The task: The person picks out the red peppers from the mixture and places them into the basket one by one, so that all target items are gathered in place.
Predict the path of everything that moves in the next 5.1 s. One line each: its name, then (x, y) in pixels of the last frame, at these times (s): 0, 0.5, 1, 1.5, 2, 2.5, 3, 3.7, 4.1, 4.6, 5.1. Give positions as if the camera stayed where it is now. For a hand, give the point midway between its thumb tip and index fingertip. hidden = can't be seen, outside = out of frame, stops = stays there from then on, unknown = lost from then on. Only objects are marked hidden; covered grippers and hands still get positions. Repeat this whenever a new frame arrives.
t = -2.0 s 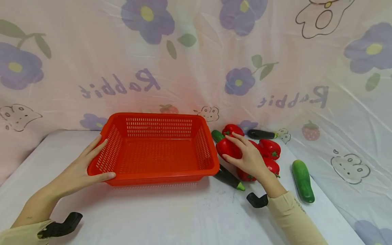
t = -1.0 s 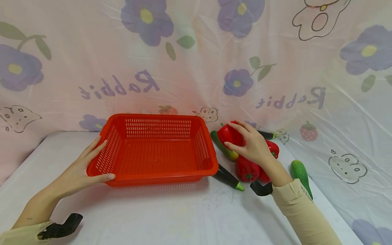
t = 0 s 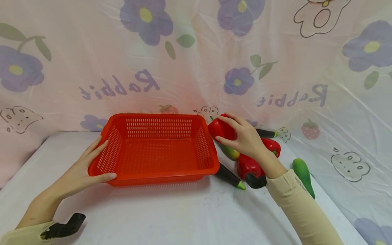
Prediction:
red bell pepper: (222, 129) (213, 128) (203, 127) (194, 125) (187, 123) (181, 119) (170, 116) (160, 117) (156, 121) (150, 131) (152, 139)
right hand: (220, 129) (210, 129) (199, 129) (190, 126) (183, 124) (177, 119) (166, 115) (155, 117) (151, 123) (145, 132) (147, 140)

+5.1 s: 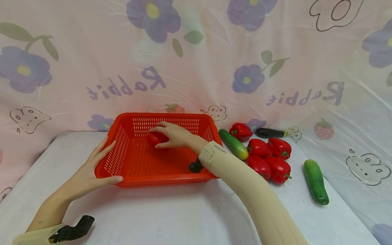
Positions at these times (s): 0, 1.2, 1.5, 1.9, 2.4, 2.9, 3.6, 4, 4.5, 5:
right hand: (153, 140) (149, 135) (151, 131) (157, 128) (165, 128) (175, 127) (187, 128) (195, 129) (204, 132) (212, 134)

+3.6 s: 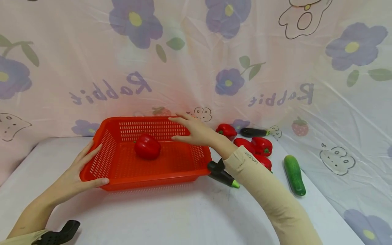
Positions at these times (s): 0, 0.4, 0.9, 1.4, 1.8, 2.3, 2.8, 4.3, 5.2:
right hand: (172, 129) (181, 130) (189, 133) (197, 135) (204, 135) (213, 137) (221, 141) (235, 157) (237, 164)

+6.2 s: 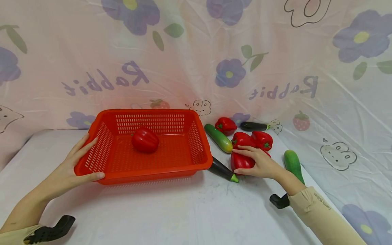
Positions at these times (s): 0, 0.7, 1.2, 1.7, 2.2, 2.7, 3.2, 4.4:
red bell pepper: (243, 162) (243, 162) (243, 157) (240, 150) (236, 144) (230, 137) (223, 132) (201, 121)
right hand: (237, 162) (237, 162) (239, 158) (237, 151) (232, 144) (226, 136) (220, 130) (198, 119)

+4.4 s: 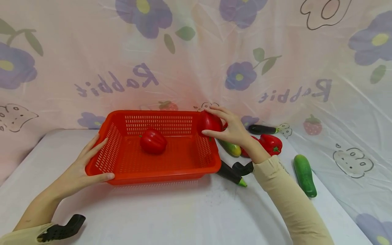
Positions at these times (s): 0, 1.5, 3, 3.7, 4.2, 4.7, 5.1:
red bell pepper: (209, 124) (194, 132) (174, 144) stops
right hand: (206, 121) (190, 130) (195, 130) (207, 130) (219, 132) (226, 134) (232, 138)

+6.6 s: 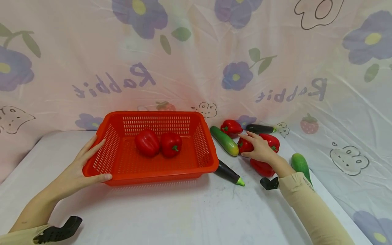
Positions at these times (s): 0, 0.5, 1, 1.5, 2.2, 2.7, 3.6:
red bell pepper: (247, 144) (248, 145) (248, 145) (245, 141) (237, 132) (233, 126) (219, 120)
right hand: (243, 145) (244, 146) (244, 148) (243, 144) (234, 133) (229, 129) (217, 122)

